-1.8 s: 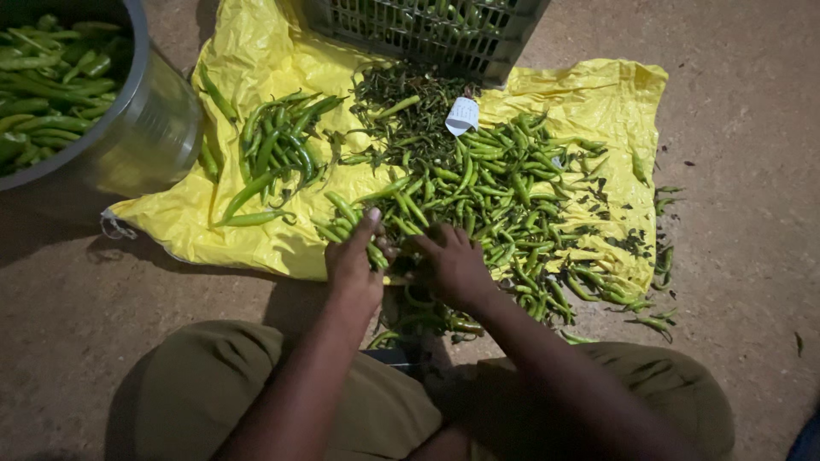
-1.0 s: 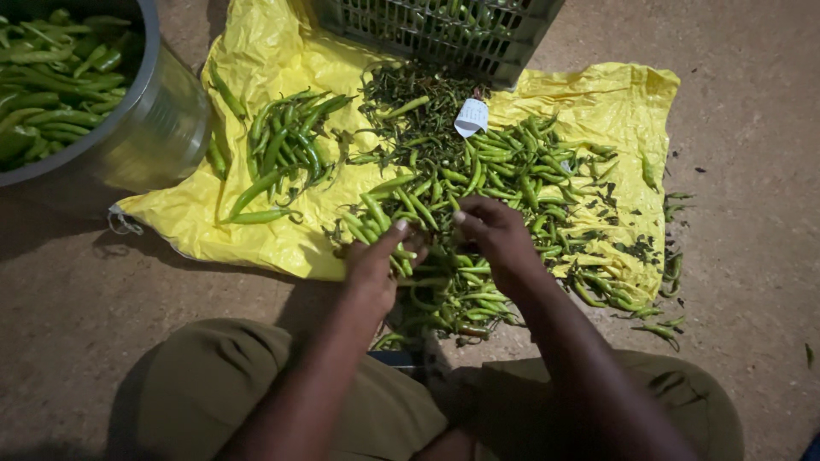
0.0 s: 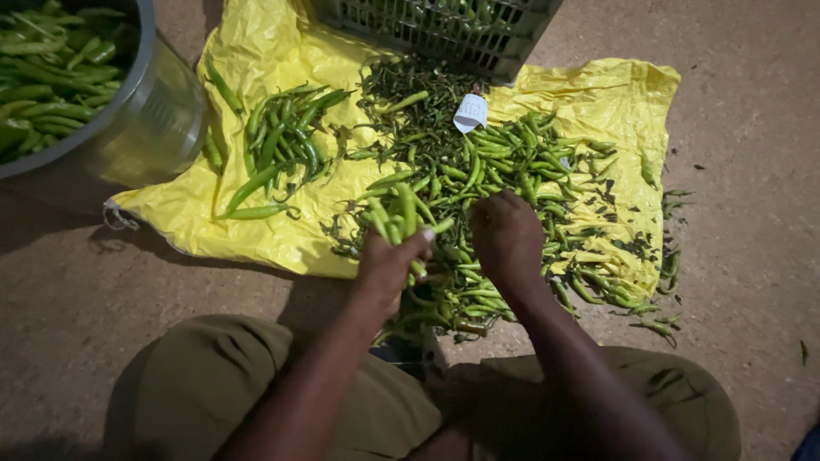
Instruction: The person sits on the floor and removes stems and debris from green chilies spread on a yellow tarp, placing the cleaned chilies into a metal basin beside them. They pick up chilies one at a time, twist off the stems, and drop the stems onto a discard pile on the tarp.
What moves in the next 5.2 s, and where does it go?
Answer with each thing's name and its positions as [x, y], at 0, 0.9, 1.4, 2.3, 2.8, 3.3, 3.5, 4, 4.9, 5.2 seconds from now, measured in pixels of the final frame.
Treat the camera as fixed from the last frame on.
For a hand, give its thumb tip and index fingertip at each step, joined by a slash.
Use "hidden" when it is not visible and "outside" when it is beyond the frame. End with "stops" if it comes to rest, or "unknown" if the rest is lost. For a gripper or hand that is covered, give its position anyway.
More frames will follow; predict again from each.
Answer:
bunch of long green chilies: [400, 224] [403, 230] [385, 223] [366, 222] [369, 223] [402, 230] [407, 233] [384, 225] [353, 224] [354, 223]
left hand: [429, 238]/[419, 233] [432, 248]/[423, 246] [409, 223]/[410, 221] [380, 212]/[395, 205] [382, 213]/[383, 218] [425, 236]/[427, 234] [432, 242]/[427, 238] [408, 223]/[406, 224] [376, 211]/[370, 214] [377, 217]/[375, 220]
right hand: [474, 209]/[477, 211] [464, 220]/[460, 220] [461, 232]/[455, 228] [466, 253]/[490, 253] [461, 274]/[486, 261] [451, 235]/[452, 244] [457, 227]/[468, 231] [435, 271]/[444, 270] [448, 245]/[448, 226] [429, 276]/[423, 222]

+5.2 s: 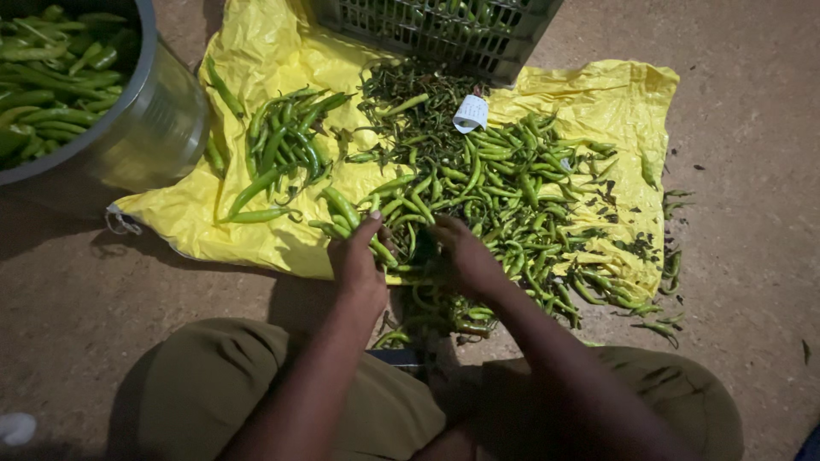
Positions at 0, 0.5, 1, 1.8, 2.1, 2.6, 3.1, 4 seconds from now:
bunch of long green chilies: [355, 225] [202, 147] [29, 77] hidden hidden hidden hidden hidden
bunch of short green chilies: hidden hidden hidden [407, 240] [413, 253] [416, 264] [419, 273] [424, 266]
left hand: [378, 219]/[376, 222] [234, 124]/[222, 126] outside [410, 240]/[414, 245] [424, 259]/[418, 252] [415, 301]/[423, 279] [432, 296]/[419, 275] [432, 276]/[423, 263]
right hand: [430, 278]/[424, 223] [457, 227]/[469, 226] [448, 249]/[450, 249] [422, 242]/[436, 252] [434, 237]/[435, 237] [443, 226]/[466, 232] [462, 213]/[471, 223] [442, 242]/[448, 239]

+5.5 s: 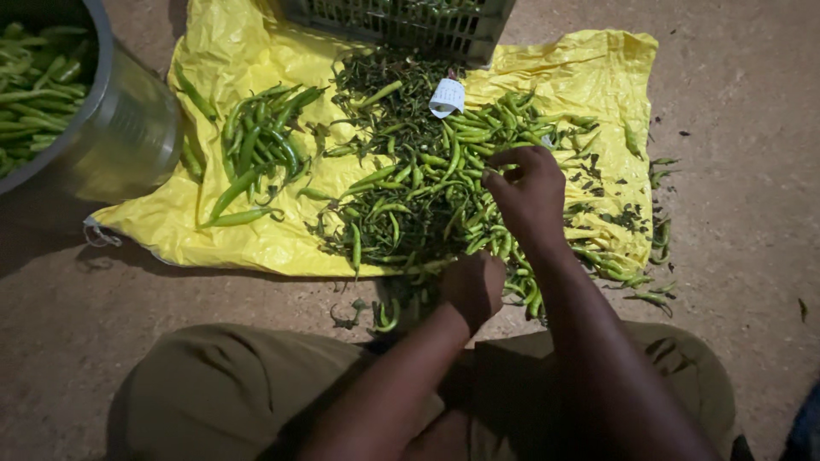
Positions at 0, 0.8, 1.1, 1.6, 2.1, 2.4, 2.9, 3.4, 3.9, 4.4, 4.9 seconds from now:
bunch of short green chilies: hidden [400, 249] [403, 250] [398, 237] [391, 224] [389, 223] [384, 220] [373, 218] [376, 216] [394, 221] [401, 233]
left hand: [491, 285]/[491, 278] [409, 260]/[405, 247] [413, 245]/[411, 243] [403, 228]/[413, 233] [405, 222]/[407, 225] [405, 218]/[405, 216] [401, 220]/[408, 216] [393, 211]/[383, 210] [398, 214]/[389, 207] [418, 221]/[399, 210] [412, 239]/[403, 219]
right hand: [486, 176]/[495, 162] [424, 226]/[414, 212] [429, 238]/[428, 237] [428, 228]/[430, 227] [420, 228]/[434, 228] [395, 259]/[406, 231] [422, 240]/[422, 230] [435, 206]/[437, 207] [426, 216]/[424, 226] [453, 192]/[458, 213] [423, 229]/[433, 230]

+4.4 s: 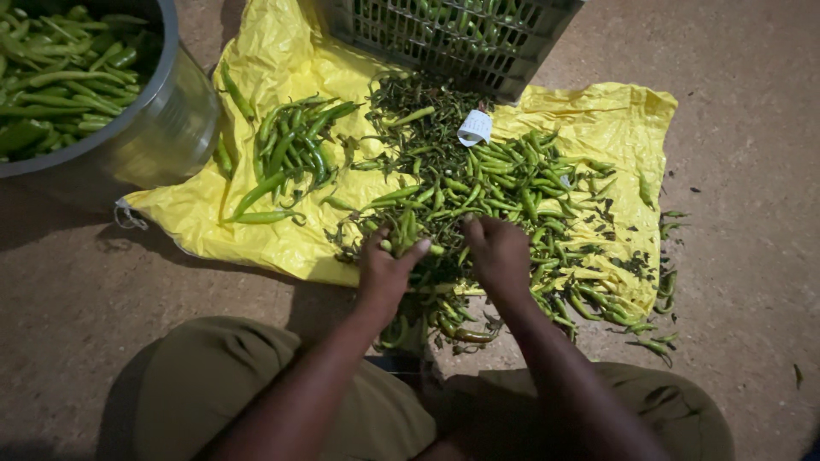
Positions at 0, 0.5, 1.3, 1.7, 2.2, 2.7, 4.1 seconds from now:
bunch of short green chilies: [405, 239] [409, 251] [418, 256] [425, 259] [437, 262] [418, 250] [411, 260]
left hand: [429, 242]/[411, 229] [419, 259]/[412, 238] [405, 266]/[415, 239] [408, 271]/[417, 249] [424, 266]/[435, 246] [411, 265]/[412, 238] [409, 259]/[412, 241]
right hand: [467, 218]/[468, 239] [433, 250]/[443, 252] [435, 255]/[435, 249] [438, 245]/[441, 241] [461, 218]/[456, 246] [424, 261]/[434, 252] [422, 260]/[430, 261]

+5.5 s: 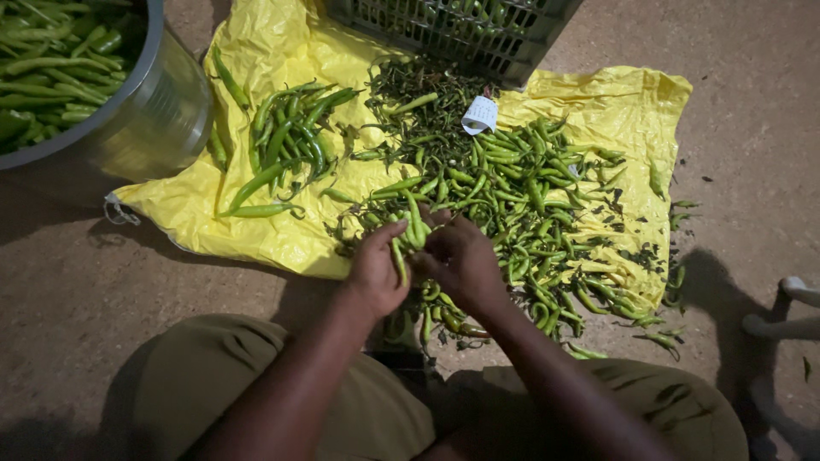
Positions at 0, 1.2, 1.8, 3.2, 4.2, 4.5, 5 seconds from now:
left hand: [405, 216]/[429, 213] [423, 221]/[413, 215] [369, 200]/[404, 191] [393, 207]/[417, 214] [433, 244]/[417, 238] [435, 250]/[418, 255] [417, 238]/[407, 232]
right hand: [417, 260]/[428, 253] [441, 237]/[446, 255] [440, 266]/[434, 241] [450, 223]/[443, 209] [453, 246]/[454, 244] [450, 240]/[448, 242] [451, 241]/[457, 239]

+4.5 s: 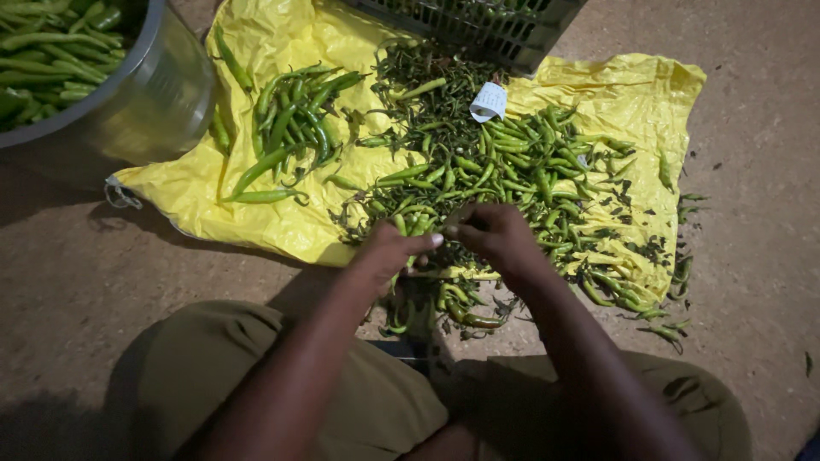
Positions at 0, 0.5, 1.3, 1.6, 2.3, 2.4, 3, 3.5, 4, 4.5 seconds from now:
bunch of short green chilies: [411, 230] [401, 218] [407, 224] [408, 225] [390, 224] [389, 218] [400, 227] [412, 224] [396, 222] [391, 217]
left hand: [439, 239]/[421, 244] [421, 227]/[411, 221] [425, 234]/[400, 216] [436, 236]/[431, 231] [415, 211]/[416, 211] [408, 206]/[407, 205] [430, 224]/[420, 232] [438, 234]/[424, 227] [418, 216]/[418, 220] [414, 206]/[407, 208]
right hand: [455, 230]/[453, 232] [455, 231]/[461, 229] [443, 239]/[444, 235] [448, 226]/[455, 235] [432, 252]/[429, 244] [422, 269]/[418, 254] [443, 230]/[447, 231] [454, 220]/[452, 228] [455, 246]/[465, 245] [420, 315]/[430, 311]

